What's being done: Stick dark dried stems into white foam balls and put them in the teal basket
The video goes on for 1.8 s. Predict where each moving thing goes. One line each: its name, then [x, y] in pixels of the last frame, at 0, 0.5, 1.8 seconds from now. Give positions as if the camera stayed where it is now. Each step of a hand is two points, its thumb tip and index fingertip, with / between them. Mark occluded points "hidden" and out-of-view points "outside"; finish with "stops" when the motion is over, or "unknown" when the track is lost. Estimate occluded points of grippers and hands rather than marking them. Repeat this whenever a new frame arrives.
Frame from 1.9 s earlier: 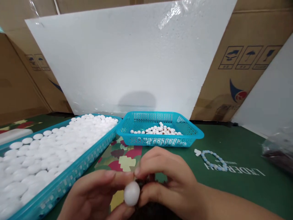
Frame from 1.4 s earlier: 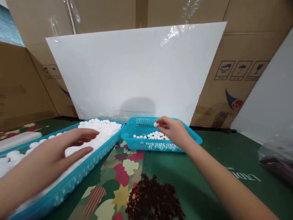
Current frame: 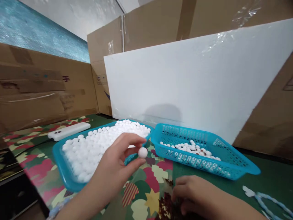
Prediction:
white foam ball: [143, 153] [183, 164] [184, 173]
dark dried stem: hidden [215, 192] [199, 187]
left hand: [143, 156]/[148, 145] [188, 167]/[184, 156] [188, 176]/[182, 163]
right hand: [183, 214]/[173, 207] [213, 189]/[211, 194] [194, 187]/[196, 185]

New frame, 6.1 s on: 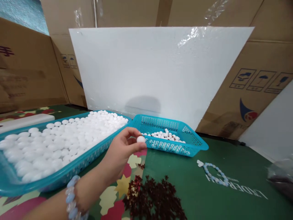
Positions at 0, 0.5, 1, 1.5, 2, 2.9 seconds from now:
white foam ball: hidden hidden hidden hidden [101, 126] [159, 126]
left hand: [148, 142]/[141, 137] [141, 116]/[141, 117] [75, 137]/[69, 141] [72, 142]/[69, 145] [105, 130]/[101, 123] [163, 127]/[161, 127]

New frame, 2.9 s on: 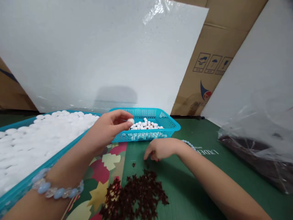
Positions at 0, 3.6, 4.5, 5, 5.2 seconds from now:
white foam ball: [131, 122] [117, 182] [121, 173] [119, 179] [119, 173]
left hand: [135, 122]/[134, 122] [121, 177]/[118, 185] [126, 169]/[124, 176] [126, 175]/[122, 181] [124, 168]/[121, 174]
right hand: [153, 157]/[145, 163] [161, 174]/[166, 184] [150, 165]/[144, 172] [150, 177]/[144, 188] [149, 164]/[143, 170]

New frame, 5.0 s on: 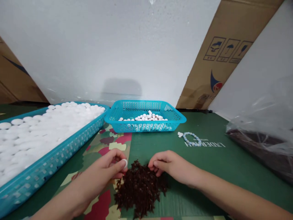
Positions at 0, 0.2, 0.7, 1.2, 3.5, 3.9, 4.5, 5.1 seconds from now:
white foam ball: [124, 163] [123, 158] [135, 156] [140, 152] hidden hidden [133, 149] [134, 149]
left hand: [130, 160]/[127, 165] [128, 153]/[125, 159] [138, 153]/[135, 159] [143, 147]/[141, 153] unknown
right hand: [153, 163]/[147, 172] [152, 152]/[146, 157] [148, 161]/[143, 168] [160, 169]/[152, 174] [163, 199]/[165, 204] [151, 148]/[154, 158] [142, 142]/[139, 148] [135, 141]/[132, 147]

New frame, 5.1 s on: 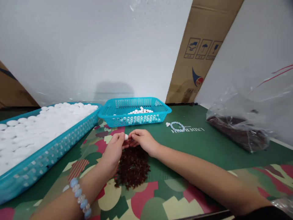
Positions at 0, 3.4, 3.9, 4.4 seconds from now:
white foam ball: [125, 137] [103, 66] [102, 68] [115, 78]
left hand: [126, 132]/[130, 137] [97, 61]/[106, 67] [98, 64]/[103, 67] [116, 80]/[114, 72]

